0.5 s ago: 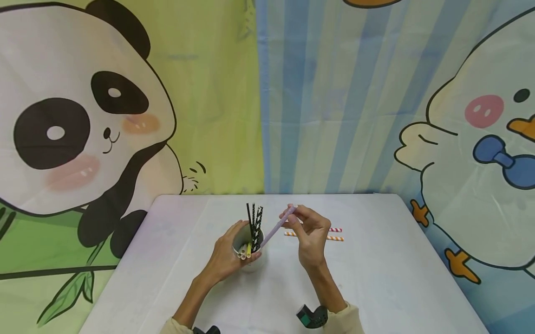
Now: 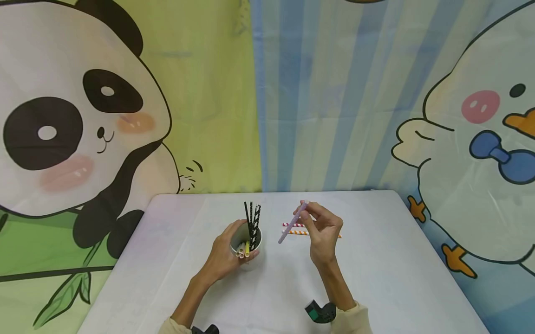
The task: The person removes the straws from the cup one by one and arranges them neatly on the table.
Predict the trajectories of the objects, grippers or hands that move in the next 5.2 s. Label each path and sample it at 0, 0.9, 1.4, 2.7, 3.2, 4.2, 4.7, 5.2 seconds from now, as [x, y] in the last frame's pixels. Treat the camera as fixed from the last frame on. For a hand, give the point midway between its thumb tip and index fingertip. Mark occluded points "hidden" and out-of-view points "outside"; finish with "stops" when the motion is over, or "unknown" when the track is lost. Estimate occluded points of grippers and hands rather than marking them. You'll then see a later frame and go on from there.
lavender straw: [291, 224] [312, 225] [318, 221] [318, 239] [316, 243] stops
right hand: [298, 209] [315, 211] [312, 217] [292, 238] [290, 244] stops

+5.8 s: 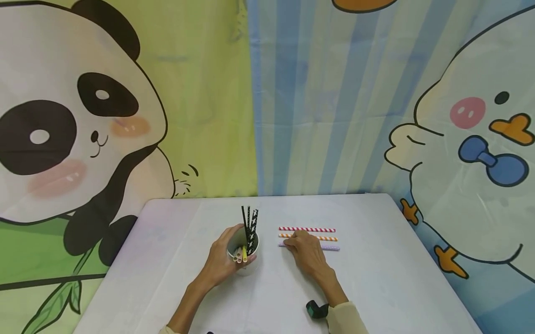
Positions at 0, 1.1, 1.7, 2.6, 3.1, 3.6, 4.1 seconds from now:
right hand: [283, 246] [284, 247] [280, 239] [253, 253] [242, 260] [242, 258] [246, 252]

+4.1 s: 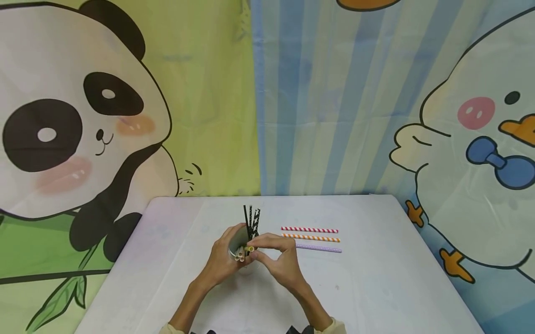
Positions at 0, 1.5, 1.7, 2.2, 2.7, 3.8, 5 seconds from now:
yellow straw: [248, 250] [257, 243] [259, 241] [274, 237] [291, 235] [304, 239] [314, 252]
right hand: [246, 251] [258, 237] [261, 233] [277, 227] [293, 226] [293, 235] [287, 251]

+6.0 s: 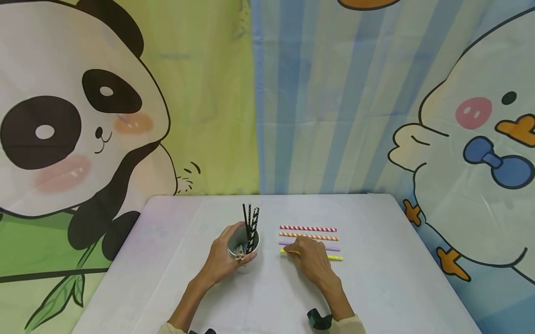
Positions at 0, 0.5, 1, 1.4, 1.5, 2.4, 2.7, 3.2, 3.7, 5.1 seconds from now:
right hand: [284, 254] [284, 254] [283, 255] [283, 254] [283, 255] [283, 254] [283, 254] [282, 253] [273, 247] [239, 257]

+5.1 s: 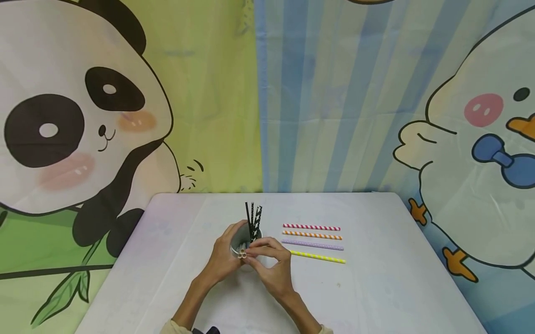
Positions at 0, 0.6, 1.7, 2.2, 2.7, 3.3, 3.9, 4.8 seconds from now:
pink and white striped straw: [244, 252] [247, 250] [250, 243] [253, 239] [263, 233] [280, 230] [295, 238] [307, 249]
right hand: [242, 256] [245, 252] [249, 240] [253, 233] [269, 221] [291, 216] [299, 224] [285, 242]

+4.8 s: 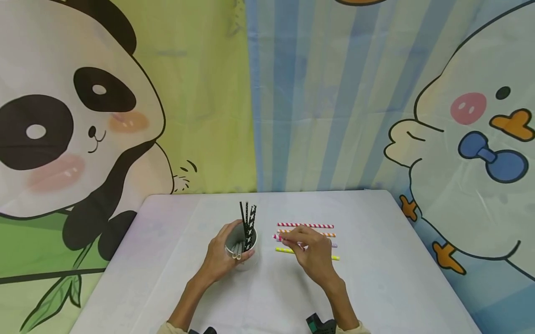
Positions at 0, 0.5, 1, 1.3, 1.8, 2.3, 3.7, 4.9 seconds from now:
pink and white striped straw: [301, 247] [308, 256] [307, 259] [309, 261] stops
right hand: [280, 241] [281, 253] [280, 258] [282, 260] [283, 261] [281, 260] [281, 261] [268, 249]

